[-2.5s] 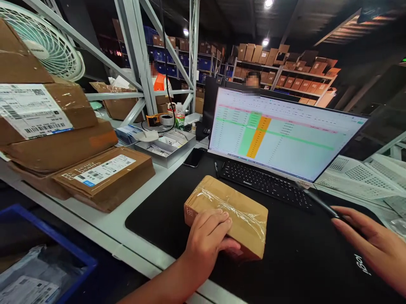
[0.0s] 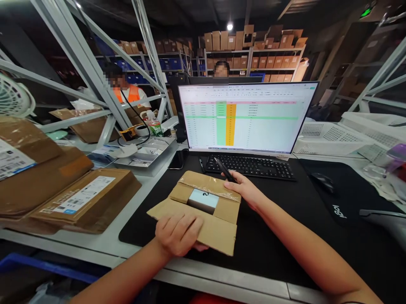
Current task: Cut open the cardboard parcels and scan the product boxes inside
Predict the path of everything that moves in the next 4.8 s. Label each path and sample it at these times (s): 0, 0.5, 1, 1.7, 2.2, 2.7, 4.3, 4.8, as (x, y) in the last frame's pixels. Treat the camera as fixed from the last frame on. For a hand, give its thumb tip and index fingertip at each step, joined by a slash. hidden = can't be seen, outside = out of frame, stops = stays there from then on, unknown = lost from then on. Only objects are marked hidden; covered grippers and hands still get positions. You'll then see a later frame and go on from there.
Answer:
taped brown cardboard parcel: (203, 211) (206, 208) (203, 208) (184, 201) (185, 202) hidden (185, 203) (187, 207)
slim black utility knife: (225, 171) (240, 167) (255, 199) (269, 198) (188, 236) (238, 217) (301, 183) (301, 183)
pale blue product box with black mark: (204, 200) (204, 200) (204, 200) (177, 188) (178, 188) hidden (174, 191) (177, 197)
left hand: (206, 241)/(204, 220) (210, 196)/(216, 170) (216, 185)/(212, 182) (169, 186)/(158, 171) (170, 184)/(166, 183) unknown
right hand: (223, 183)/(222, 176) (239, 175)/(235, 170) (273, 202)/(257, 194) (276, 204)/(266, 191) (213, 239)/(193, 227) (249, 222)/(237, 209) (194, 192)/(197, 200) (199, 219)/(195, 188)

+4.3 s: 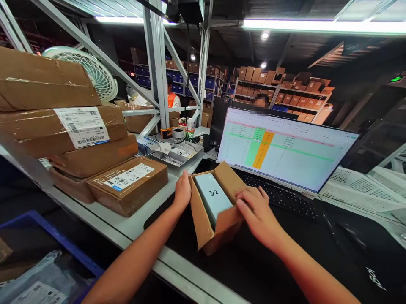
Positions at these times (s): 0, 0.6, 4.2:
taped brown cardboard parcel: (218, 211) (219, 216) (171, 186)
pale blue product box with black mark: (213, 197) (216, 204) (268, 223)
left hand: (185, 169)/(192, 182) (181, 176)/(190, 183) (259, 237)/(249, 214)
right hand: (237, 203)/(236, 212) (233, 232)/(233, 199) unknown

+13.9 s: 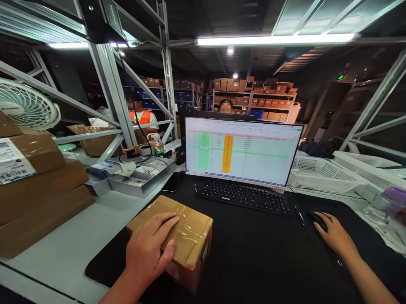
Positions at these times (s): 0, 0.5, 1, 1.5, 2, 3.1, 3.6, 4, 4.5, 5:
brown cardboard parcel with white and blue label: (174, 239) (173, 240) (173, 238) (169, 245) (160, 248) (166, 246) (169, 243) (166, 243) (172, 239) (168, 250)
slim black utility knife: (300, 215) (300, 215) (300, 215) (270, 208) (218, 197) hidden (198, 205) (197, 205) (202, 208) (206, 205)
left hand: (170, 237)/(178, 220) (168, 239)/(174, 224) (160, 250)/(168, 227) (164, 265)/(161, 230) (159, 269)/(156, 236) (173, 243)/(171, 225) (179, 234)/(166, 233) (161, 251)/(160, 241) (205, 249)/(185, 257) outside/(178, 277)
right hand: (316, 221)/(315, 212) (316, 221)/(315, 214) (306, 220)/(309, 220) unknown

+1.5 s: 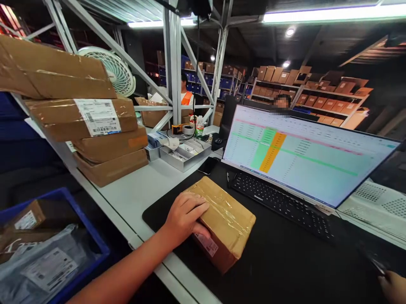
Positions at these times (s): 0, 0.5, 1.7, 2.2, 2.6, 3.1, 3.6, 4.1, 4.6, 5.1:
brown cardboard parcel with white and blue label: (217, 223) (211, 223) (212, 223) (215, 221) (215, 221) (220, 219) (216, 227) (213, 223) (215, 226) (195, 197)
slim black utility knife: (316, 227) (269, 196) hidden (244, 196) (243, 196) (245, 200) (250, 198) (282, 203) (268, 237) (288, 204)
pale blue product box: hidden hidden hidden hidden (208, 210) (208, 210) (208, 210) (208, 210) (208, 210) (200, 187)
left hand: (214, 239)/(210, 207) (211, 241)/(206, 211) (219, 222)/(218, 206) (227, 217)/(214, 212) (217, 228)/(212, 217) (257, 243)/(234, 242) outside/(225, 256) (220, 215)/(233, 196) (226, 206)/(228, 197) (205, 184)/(208, 165)

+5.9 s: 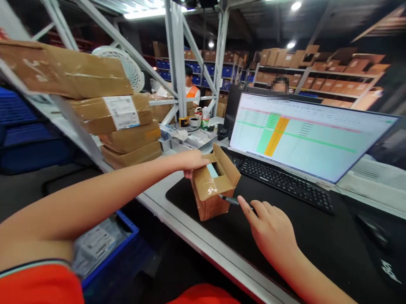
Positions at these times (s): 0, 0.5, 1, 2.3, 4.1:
brown cardboard parcel with white and blue label: (214, 184) (207, 184) (208, 213) (229, 222) (166, 160)
slim black utility knife: (233, 201) (307, 217) (330, 220) stops
pale blue product box: (213, 171) (206, 171) hidden (236, 214) (277, 202)
left hand: (208, 162)/(200, 171) (202, 161)/(200, 165) (223, 183)/(217, 183) (223, 266)/(225, 245) unknown
right hand: (261, 213)/(243, 197) (315, 225)/(309, 217) (244, 160)/(230, 167) (258, 252)/(256, 220) (305, 217)/(295, 215)

